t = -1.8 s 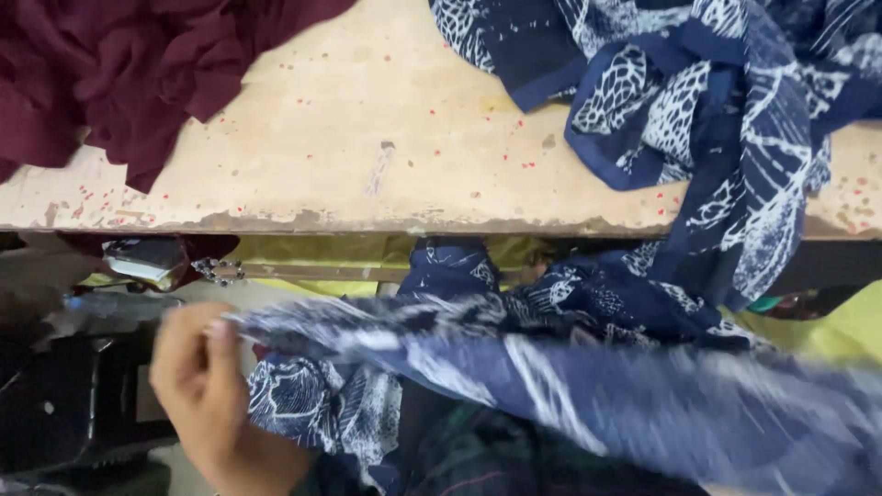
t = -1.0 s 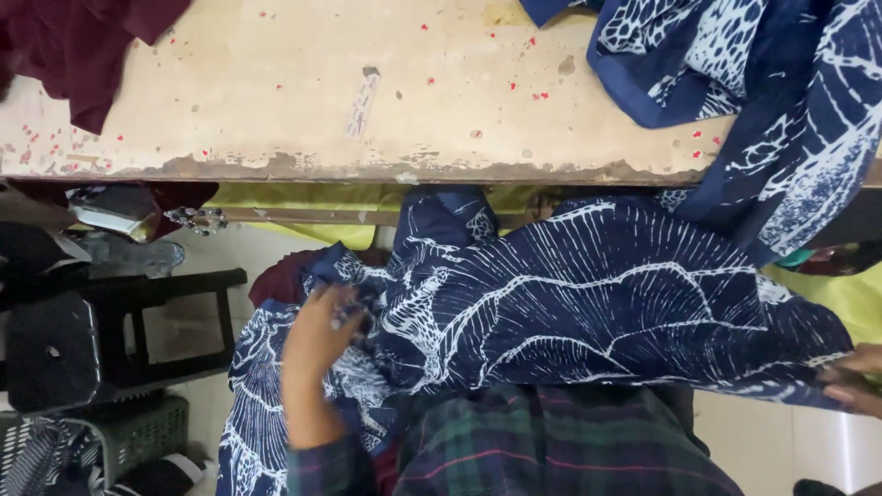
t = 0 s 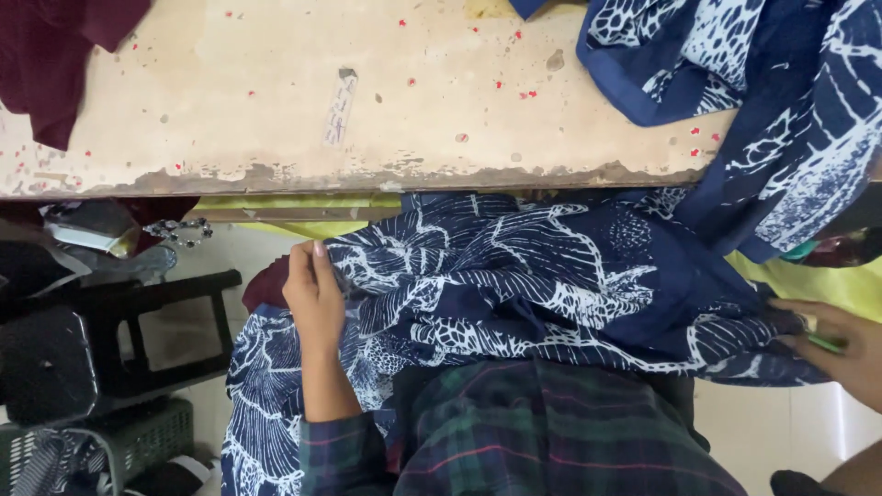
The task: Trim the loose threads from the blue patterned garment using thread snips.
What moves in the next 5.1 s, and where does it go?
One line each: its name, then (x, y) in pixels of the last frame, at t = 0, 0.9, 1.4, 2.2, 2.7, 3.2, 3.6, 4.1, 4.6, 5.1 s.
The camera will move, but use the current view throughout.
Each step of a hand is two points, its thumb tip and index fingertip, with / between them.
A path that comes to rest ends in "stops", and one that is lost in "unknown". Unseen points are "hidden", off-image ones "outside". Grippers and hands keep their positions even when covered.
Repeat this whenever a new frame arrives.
blue patterned garment: (524, 289) (498, 295) (484, 305) (504, 300) (499, 288) (506, 286) (502, 286) (502, 287) (539, 288) (537, 291)
green thread snips: (816, 335) (688, 315) (672, 296) (671, 290) (686, 281) (699, 276) (706, 273) (717, 267) (719, 279) (728, 284)
left hand: (318, 248)/(329, 259) (317, 277)/(334, 255) (272, 332)/(261, 322) (479, 266)/(476, 226) (231, 243)/(251, 221) (490, 265)/(477, 210) (412, 263)/(418, 254) (444, 234)/(436, 237) (536, 251)/(490, 272) (513, 276)/(508, 286)
right hand: (789, 340)/(775, 301) (647, 323)/(643, 270) (638, 308)/(637, 298) (641, 304)/(648, 280) (657, 282)/(657, 275) (671, 276)/(665, 272) (678, 271)/(673, 272) (688, 264)/(684, 267) (688, 267)/(688, 287) (696, 274)/(696, 292)

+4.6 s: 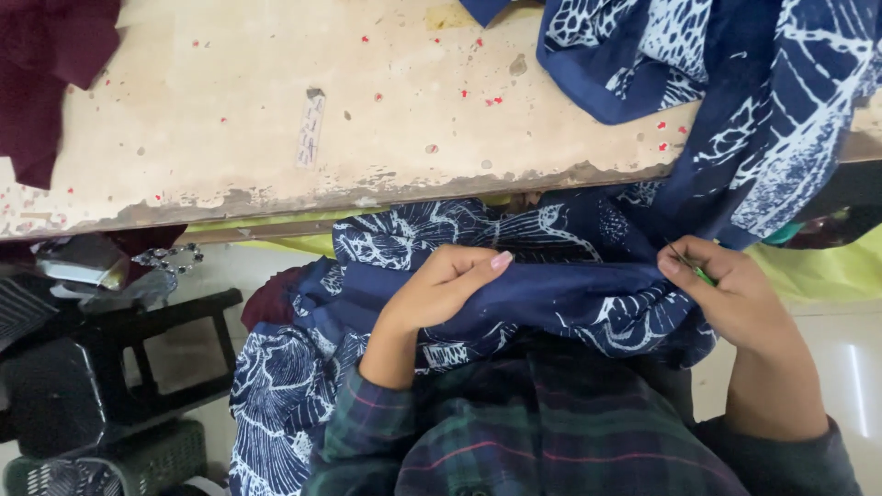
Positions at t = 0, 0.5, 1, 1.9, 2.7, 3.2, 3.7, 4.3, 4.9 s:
blue patterned garment: (517, 292) (514, 295) (511, 291) (531, 277) (439, 327) (432, 290) (485, 295) (485, 269) (379, 279)
green thread snips: (696, 269) (704, 274) (709, 279) (635, 309) (703, 280) (608, 274) (687, 197) (768, 158) (625, 243)
left hand: (505, 258)/(462, 281) (484, 284)/(481, 294) (461, 292)/(477, 314) (510, 279)/(511, 279) (205, 473)/(228, 471) (370, 255)/(351, 232) (497, 256)/(508, 255) (438, 276)/(441, 286) (544, 256)/(548, 230)
right hand: (665, 259)/(667, 279) (672, 266)/(675, 283) (671, 278)/(670, 275) (587, 304)/(590, 298) (663, 289)/(650, 286) (597, 259)/(565, 276) (645, 185)/(637, 209) (715, 152)/(696, 167) (586, 238)/(558, 230)

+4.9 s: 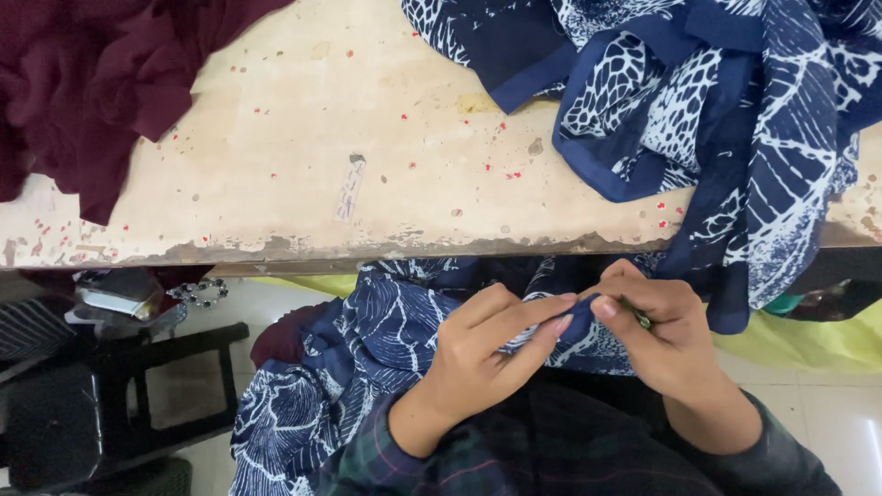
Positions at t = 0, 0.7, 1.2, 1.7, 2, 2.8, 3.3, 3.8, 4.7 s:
blue patterned garment: (413, 331) (406, 332) (406, 330) (407, 331) (406, 333) (549, 329) (411, 329) (409, 332) (405, 323)
green thread snips: (634, 313) (636, 322) (631, 305) (608, 314) (596, 315) (782, 275) (745, 285) (673, 274) (712, 309)
left hand: (562, 320)/(567, 298) (572, 333)/(570, 328) (568, 328)/(570, 319) (574, 330)/(573, 321) (571, 327)/(571, 319) (525, 334)/(537, 302) (588, 338)/(603, 295) (568, 328)/(580, 315) (564, 354)/(574, 302)
right hand: (599, 305)/(573, 296) (588, 314)/(584, 319) (626, 319)/(612, 299) (608, 318)/(608, 305) (605, 312)/(614, 314) (725, 260)/(719, 250) (707, 275)/(691, 266) (631, 297)/(636, 248) (666, 304)/(651, 299)

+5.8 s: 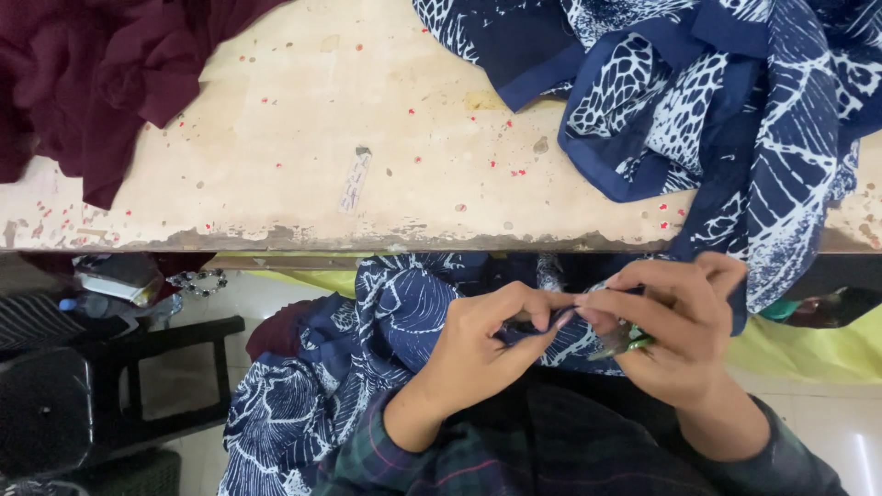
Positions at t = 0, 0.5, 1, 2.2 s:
green thread snips: (624, 342) (656, 281) (621, 306) hidden
right hand: (596, 288)/(587, 303) (613, 294)/(599, 296) (620, 320)/(617, 288) (789, 290)/(789, 284)

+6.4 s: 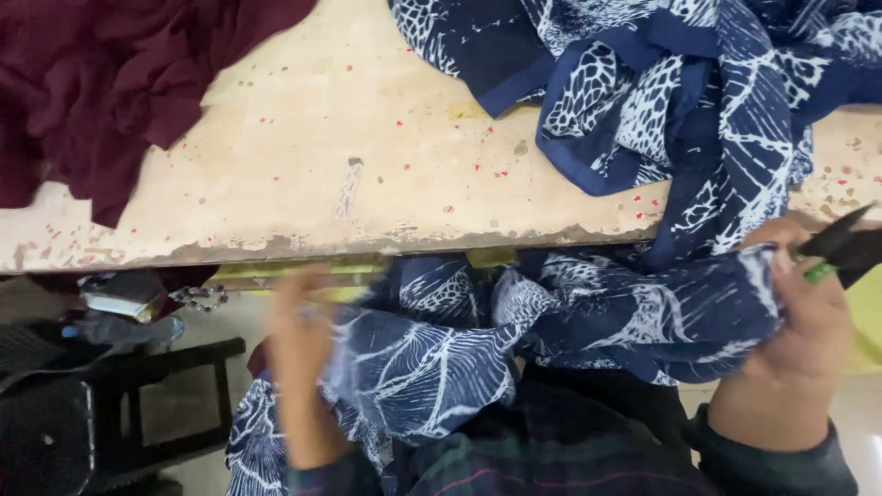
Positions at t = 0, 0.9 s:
blue patterned garment: (510, 331) (574, 311)
left hand: (324, 296)/(319, 273) (548, 325)/(562, 287)
right hand: (778, 254)/(761, 257) (823, 217)/(792, 250)

